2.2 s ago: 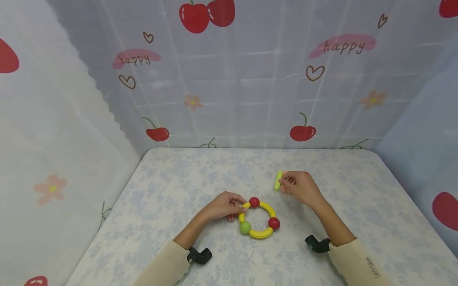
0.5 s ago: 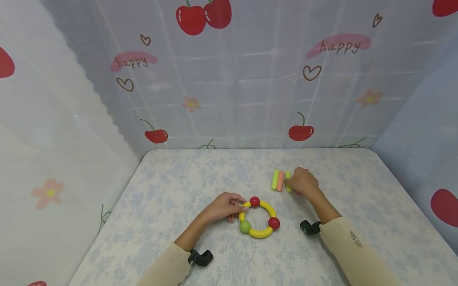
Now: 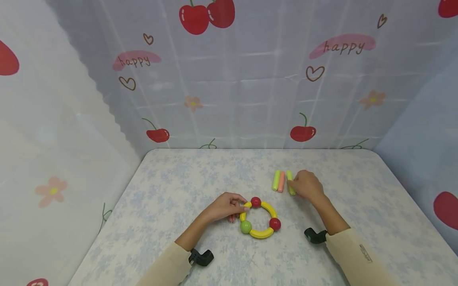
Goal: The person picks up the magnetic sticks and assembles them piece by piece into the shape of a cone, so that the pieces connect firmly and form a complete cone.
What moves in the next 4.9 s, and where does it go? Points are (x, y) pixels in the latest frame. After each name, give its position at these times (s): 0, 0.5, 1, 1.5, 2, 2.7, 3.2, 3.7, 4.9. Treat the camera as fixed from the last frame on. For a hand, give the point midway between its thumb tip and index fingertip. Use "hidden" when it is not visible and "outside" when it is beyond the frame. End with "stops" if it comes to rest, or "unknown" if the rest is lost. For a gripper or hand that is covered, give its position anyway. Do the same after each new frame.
light green magnetic stick: (291, 182) (284, 179) (276, 179) (267, 182) (261, 186) (258, 188) stops
right hand: (294, 187) (286, 182) (278, 181) (269, 185) (263, 190) (261, 192) (260, 193) (260, 194) (267, 204)

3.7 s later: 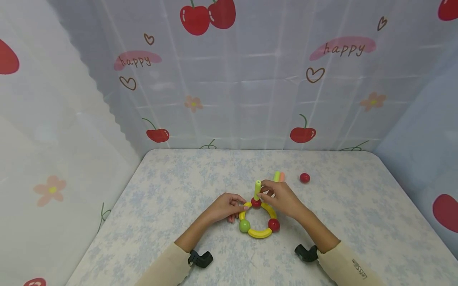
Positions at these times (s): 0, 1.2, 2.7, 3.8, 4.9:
light green magnetic stick: (258, 190) (260, 192) (270, 192) (276, 211) (275, 216)
right hand: (259, 194) (266, 205) (273, 204) (279, 223) (284, 182)

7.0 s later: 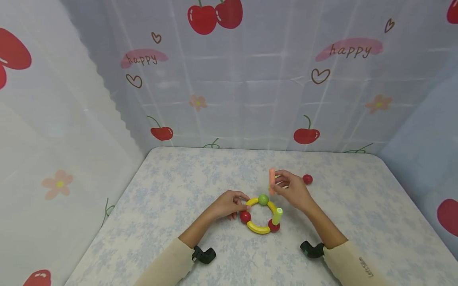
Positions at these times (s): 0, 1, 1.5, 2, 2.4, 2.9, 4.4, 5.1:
light green magnetic stick: (278, 216) (278, 216) (278, 216) (278, 216) (277, 217) (272, 221) (245, 211) (247, 209)
pink magnetic stick: (272, 181) (266, 186) (265, 187) (265, 188) (266, 188) (274, 192) (281, 212) (283, 216)
right hand: (273, 181) (267, 186) (267, 188) (268, 198) (269, 200) (277, 204) (284, 222) (284, 188)

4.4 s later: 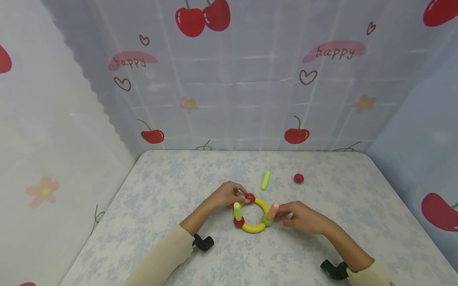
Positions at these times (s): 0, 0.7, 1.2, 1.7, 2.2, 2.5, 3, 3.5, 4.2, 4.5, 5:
light green magnetic stick: (266, 180) (266, 180) (265, 180) (265, 179) (266, 182) (266, 182) (265, 181) (261, 181) (255, 187) stops
left hand: (250, 198) (242, 203) stops
right hand: (276, 220) (275, 187) (269, 182) (268, 184) (269, 187) (269, 186) (267, 185) (263, 185) (257, 191) (256, 191) (263, 186)

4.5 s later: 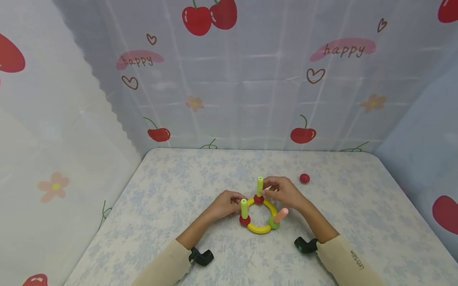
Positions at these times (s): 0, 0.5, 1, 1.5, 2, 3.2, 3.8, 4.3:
red magnetic ball: (304, 178) (304, 178) (304, 178) (304, 178) (304, 179) (298, 179) (289, 176) (281, 171)
right hand: (262, 191) (269, 185) (287, 172) (302, 168) (306, 175) (300, 178) (290, 175) (282, 171)

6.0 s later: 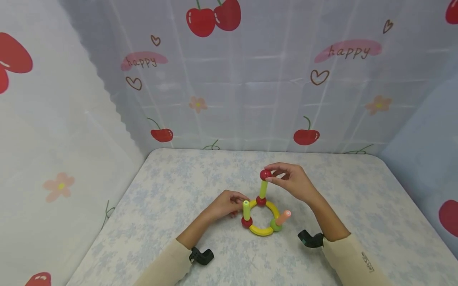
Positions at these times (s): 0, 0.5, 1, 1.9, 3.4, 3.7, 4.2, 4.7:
light green magnetic stick: (263, 189) (263, 189) (264, 190) (262, 196) (261, 199) stops
red magnetic ball: (266, 175) (265, 175) (265, 176) (261, 186) (258, 192) stops
left hand: (249, 204) (246, 200) (250, 212) (255, 208) (255, 205) (254, 201) (254, 195) (257, 198)
right hand: (268, 175) (268, 175) (268, 176) (264, 186) (264, 189) (272, 183) (289, 201) (287, 216)

